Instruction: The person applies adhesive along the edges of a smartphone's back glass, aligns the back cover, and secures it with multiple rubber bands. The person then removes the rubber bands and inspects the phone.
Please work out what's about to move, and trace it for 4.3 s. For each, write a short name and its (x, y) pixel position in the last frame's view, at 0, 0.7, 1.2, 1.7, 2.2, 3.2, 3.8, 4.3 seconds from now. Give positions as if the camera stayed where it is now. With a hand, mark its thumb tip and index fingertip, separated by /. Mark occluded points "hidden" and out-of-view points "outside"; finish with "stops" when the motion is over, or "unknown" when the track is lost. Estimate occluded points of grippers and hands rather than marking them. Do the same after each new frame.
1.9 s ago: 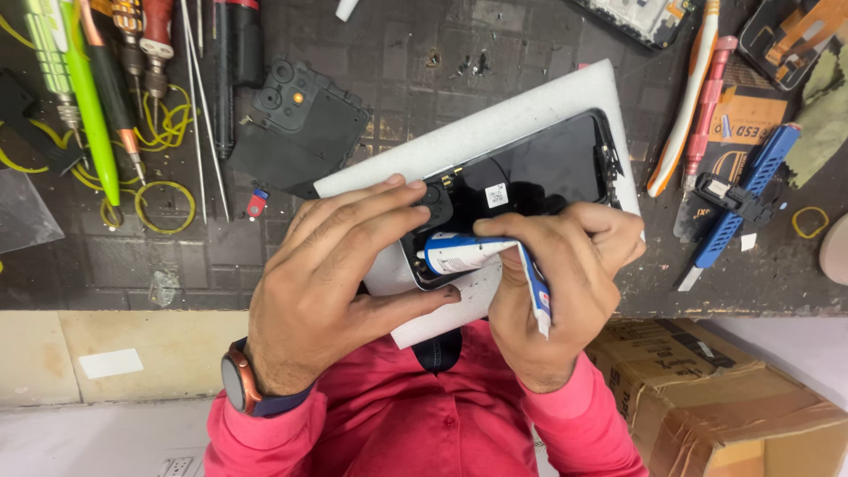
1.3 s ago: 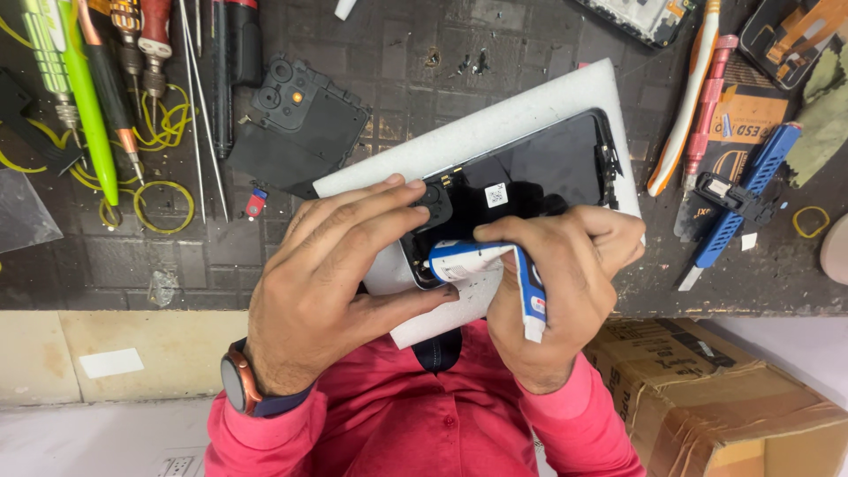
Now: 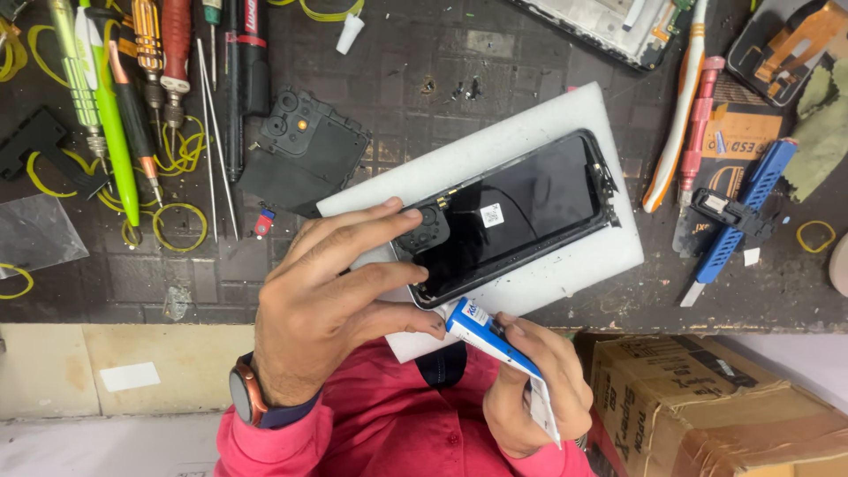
blue and white glue tube: (509, 354) (510, 353) (515, 358) (514, 359) (541, 363) (733, 269) (750, 293) (771, 308)
left hand: (437, 328)/(413, 272) (431, 333)/(413, 278) (434, 328)/(415, 276) (436, 329)/(413, 275) (437, 326)/(410, 273) (431, 302)/(405, 215) (402, 306)/(347, 249) (539, 324)/(558, 225)
right hand: (510, 340)/(518, 326) (514, 338)/(520, 327) (523, 342)/(530, 332) (523, 346)/(527, 335) (547, 352)/(556, 341) (764, 258)/(702, 263) (779, 280)/(715, 284) (802, 298)/(746, 291)

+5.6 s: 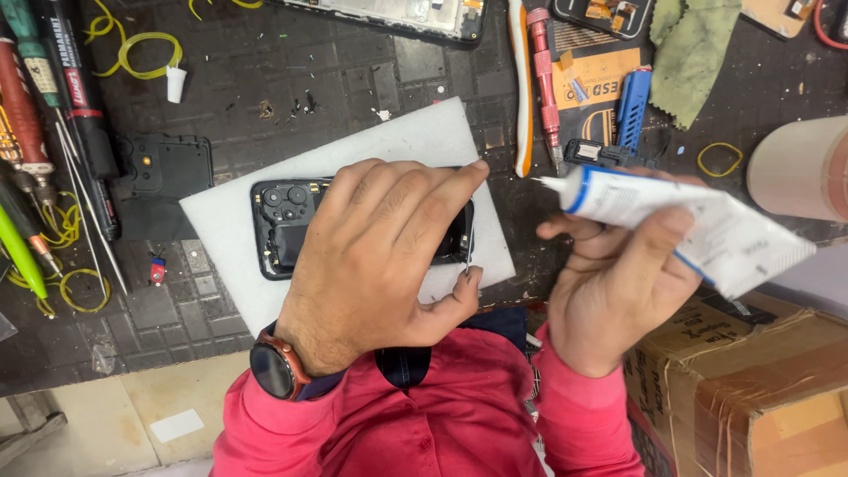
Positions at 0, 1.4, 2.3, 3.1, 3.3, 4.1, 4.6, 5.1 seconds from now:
blue and white glue tube: (673, 219) (453, 117) (426, 145) (446, 162) (453, 165) (484, 177) (508, 180) (527, 179)
black smartphone: (363, 225) (390, 248) (388, 250) (391, 247) (389, 247) (387, 243) stops
left hand: (470, 268)/(474, 162) (450, 306)/(454, 272) (447, 308)/(453, 275) (448, 309)/(453, 276) (444, 307)/(452, 274) (446, 300)/(452, 269) (451, 299)/(452, 272) (454, 301)/(453, 275)
right hand: (688, 213)/(640, 178) (435, 112)/(431, 104) (413, 132)/(409, 114) (438, 144)/(422, 121) (446, 143)/(432, 124) (479, 157)/(467, 139) (500, 152)/(486, 135) (520, 152)/(514, 143)

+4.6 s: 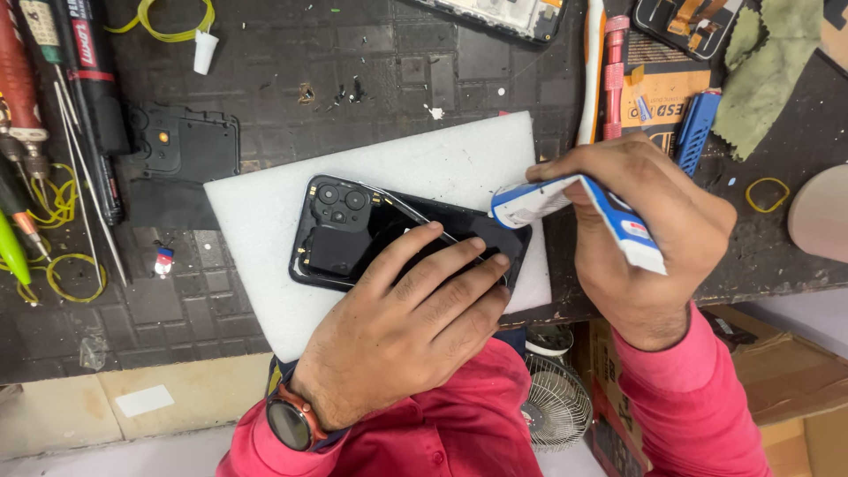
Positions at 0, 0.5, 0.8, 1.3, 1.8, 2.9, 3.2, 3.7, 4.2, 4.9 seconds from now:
blue and white glue tube: (578, 203) (595, 202) (608, 204) (623, 214) (630, 218) (619, 240) (610, 252) (598, 268) (598, 282) (700, 245)
black smartphone: (411, 241) (410, 239) (409, 240) (407, 243) (406, 241) (407, 238) (408, 237) (408, 238) (407, 238) (401, 259)
left hand: (489, 317)/(494, 289) (490, 318)/(493, 292) (488, 317)/(493, 289) (495, 329)/(494, 292) (499, 327)/(492, 285) (510, 338)/(486, 284) (510, 338)/(486, 284) (509, 339)/(486, 281) (510, 337)/(485, 280) (441, 343)/(431, 312)
right hand: (570, 168)/(562, 150) (590, 170)/(588, 161) (604, 167)/(602, 166) (619, 176)/(619, 180) (629, 187)/(624, 187) (613, 210)/(603, 212) (606, 215)/(597, 213) (580, 229)/(578, 225) (561, 245)/(571, 239) (734, 228)/(689, 228)

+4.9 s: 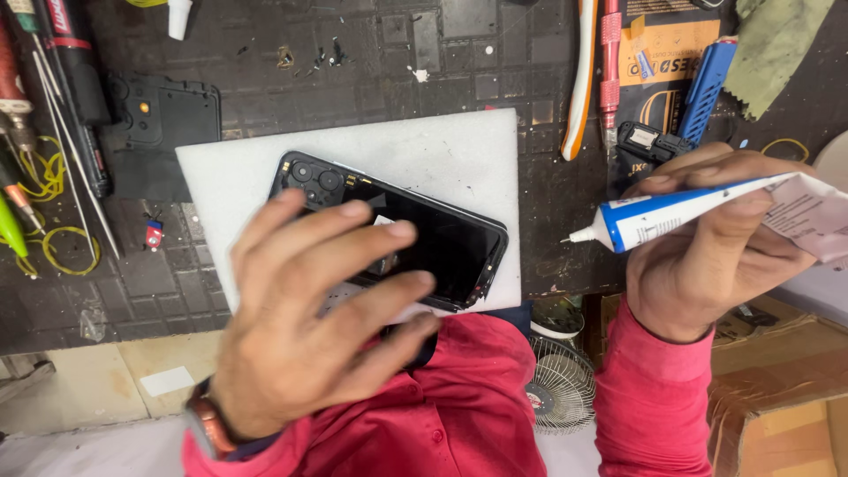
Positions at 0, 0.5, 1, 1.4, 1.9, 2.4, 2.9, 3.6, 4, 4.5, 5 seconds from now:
blue and white glue tube: (709, 212) (717, 210) (751, 285) (627, 323) (618, 319) (621, 316) (642, 303) (707, 300) (715, 297) stops
black smartphone: (387, 231) (403, 226) (413, 219) (417, 217) (418, 218) (420, 217) (419, 218) (422, 221) (414, 225) stops
left hand: (431, 318)/(417, 284) (378, 288)/(375, 272) (389, 276)/(377, 265) (393, 277)/(376, 265) (395, 278)/(379, 264) (395, 276)/(379, 262) (398, 277)/(379, 265) (397, 280)/(376, 269) (388, 294)/(343, 252) (324, 300)/(262, 157) (315, 285)/(295, 144)
right hand: (746, 191)/(698, 196) (796, 200)/(740, 176) (756, 303)/(764, 262) (638, 322)/(636, 305) (637, 312)/(629, 298) (643, 309)/(634, 291) (659, 303)/(661, 287) (717, 301)/(697, 269) (721, 298)/(700, 264) (725, 299)/(696, 260) (723, 296)/(691, 260)

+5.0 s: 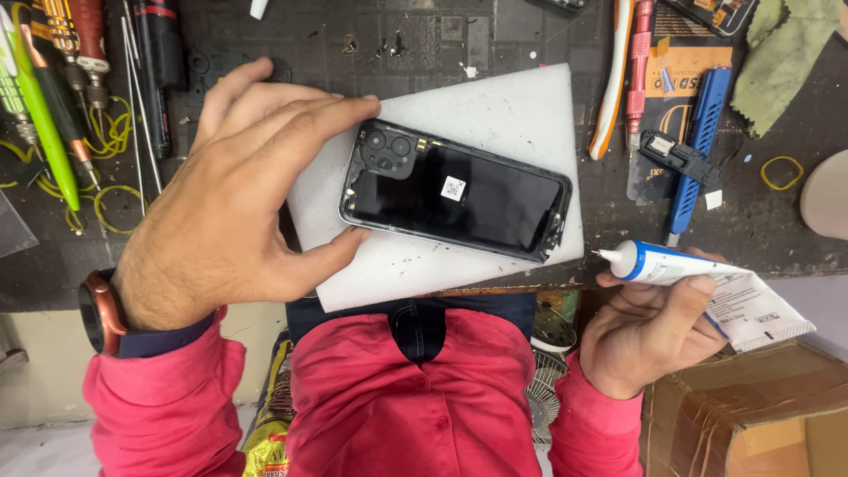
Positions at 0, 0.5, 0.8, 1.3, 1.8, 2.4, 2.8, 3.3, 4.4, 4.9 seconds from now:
blue and white glue tube: (709, 282) (722, 304) (536, 371) (472, 340) (473, 335) (490, 331) (513, 330) (513, 329) (565, 359) (750, 404)
black smartphone: (454, 191) (484, 202) stops
white foam pad: (431, 187) (454, 176) (468, 173) (458, 175) stops
black plastic motherboard cover: (232, 80) (221, 95) (226, 103) stops
left hand: (359, 241)/(368, 103) (400, 278)/(380, 138) (397, 285)/(394, 180) (397, 288)/(385, 191) (397, 290)/(383, 195) (395, 285)/(381, 192) (396, 289)/(381, 192) (395, 288)/(378, 194) (397, 271)/(385, 198) (400, 276)/(385, 173)
right hand: (714, 282)/(685, 254) (719, 310)/(718, 267) (554, 389)/(567, 356) (482, 323)/(491, 321) (490, 316)/(491, 315) (513, 314)/(516, 312) (523, 312)/(535, 307) (524, 312)/(538, 308) (574, 376)/(598, 354) (785, 443)/(759, 383)

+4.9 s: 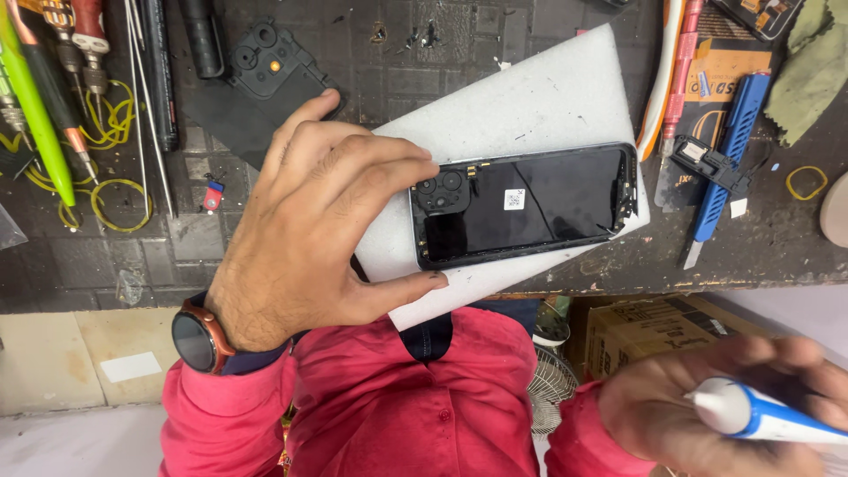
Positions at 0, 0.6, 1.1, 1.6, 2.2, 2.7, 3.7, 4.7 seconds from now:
blue and white glue tube: (782, 419) (785, 367) (767, 105) (729, 64) stops
black smartphone: (523, 205) (524, 203) (525, 207) (524, 205) (525, 206) (531, 204) (473, 204) (480, 195)
white foam pad: (500, 178) (500, 178) (500, 178) (500, 178) (500, 178) (484, 176) (457, 187) (457, 187)
left hand: (429, 278)/(424, 171) (430, 271)/(427, 169) (428, 274)/(428, 172) (431, 273)/(428, 171) (437, 273)/(423, 179) (434, 256)/(427, 194) (423, 240)/(414, 196) (437, 232)/(449, 189)
right hand: (809, 455)/(782, 394) (750, 338)/(775, 283) (733, 138)/(798, 89) (624, 215)/(714, 114) (604, 250)/(630, 146) (612, 235)/(637, 161) (499, 213)/(519, 193) (511, 193)/(525, 177)

